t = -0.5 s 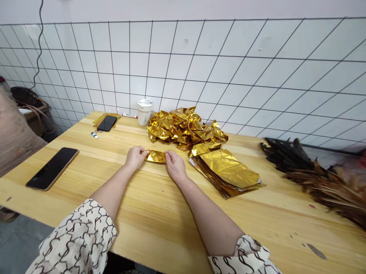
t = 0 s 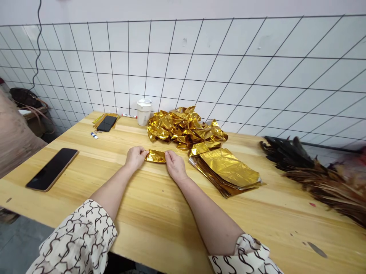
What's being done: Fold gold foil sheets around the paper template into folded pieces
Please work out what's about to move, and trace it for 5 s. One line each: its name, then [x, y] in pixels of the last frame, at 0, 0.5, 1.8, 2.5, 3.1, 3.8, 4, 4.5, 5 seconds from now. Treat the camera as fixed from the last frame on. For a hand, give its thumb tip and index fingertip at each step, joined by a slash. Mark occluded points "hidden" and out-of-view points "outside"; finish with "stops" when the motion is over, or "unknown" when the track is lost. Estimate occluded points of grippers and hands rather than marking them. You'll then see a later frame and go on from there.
small folded gold foil piece: [156, 156] [156, 156] [157, 156] [156, 154] [191, 137] [201, 128] hidden hidden hidden
gold foil sheet with paper backing: [229, 167] [229, 167] [229, 167] [229, 167] [229, 167] [229, 167] [229, 167] [225, 161] [220, 156]
left hand: [147, 151]/[145, 156] [148, 151]/[147, 157] [148, 151]/[147, 156] [147, 146]/[145, 154] [144, 139]/[146, 151] [143, 142]/[146, 151] stops
right hand: [164, 152]/[161, 157] [165, 153]/[160, 153] [165, 151]/[162, 152] [167, 155]/[163, 156] [190, 133]/[192, 128] [200, 128]/[201, 125] [205, 153]/[209, 153] unknown

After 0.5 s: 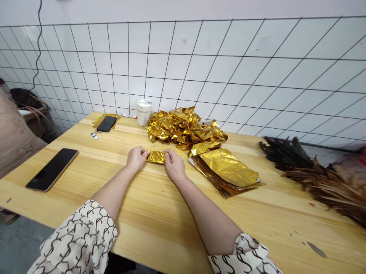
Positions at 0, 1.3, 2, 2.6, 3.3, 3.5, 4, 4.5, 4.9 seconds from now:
small folded gold foil piece: [156, 157] [157, 156] [156, 154] [191, 137] [201, 128] hidden hidden hidden hidden
gold foil sheet with paper backing: [229, 167] [229, 167] [229, 167] [229, 167] [229, 167] [229, 167] [224, 161] [220, 157] [150, 164]
left hand: [148, 152]/[147, 157] [148, 151]/[147, 156] [147, 146]/[145, 154] [144, 140]/[146, 151] [143, 143]/[146, 151] [144, 143]/[146, 151] [145, 143]/[146, 152] [146, 143]/[146, 152] [144, 131]/[149, 147]
right hand: [165, 153]/[160, 153] [165, 152]/[162, 152] [167, 156]/[163, 156] [190, 133]/[192, 128] [200, 128]/[201, 126] [205, 154]/[209, 153] unknown

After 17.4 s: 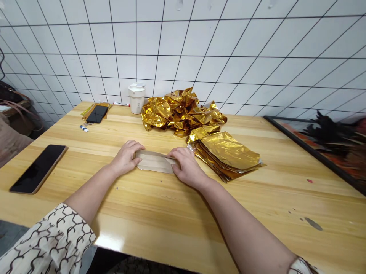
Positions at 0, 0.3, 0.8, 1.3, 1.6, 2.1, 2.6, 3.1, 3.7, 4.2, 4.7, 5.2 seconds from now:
gold foil sheet with paper backing: [156, 161] [154, 162] [159, 162] [156, 162] [155, 163] [152, 165] [144, 168] [152, 160] [159, 156] stops
left hand: [138, 158]/[144, 151] [138, 162]/[143, 162] [159, 185]/[161, 163] [155, 184]/[155, 160] [146, 179]/[147, 159] [148, 164]/[145, 159] [142, 161]/[148, 160] [144, 162]/[152, 161] [148, 167]/[146, 172] [143, 165]/[145, 167] [154, 174]/[156, 161] [155, 172]/[153, 164]
right hand: [174, 164]/[164, 158] [173, 166]/[162, 163] [169, 167]/[159, 162] [155, 178]/[155, 161] [161, 177]/[159, 161] [156, 180]/[157, 174] [150, 194]/[140, 183] [157, 182]/[144, 168] [158, 178]/[149, 159] [150, 180]/[146, 158] [150, 180]/[145, 159] [163, 167]/[166, 158]

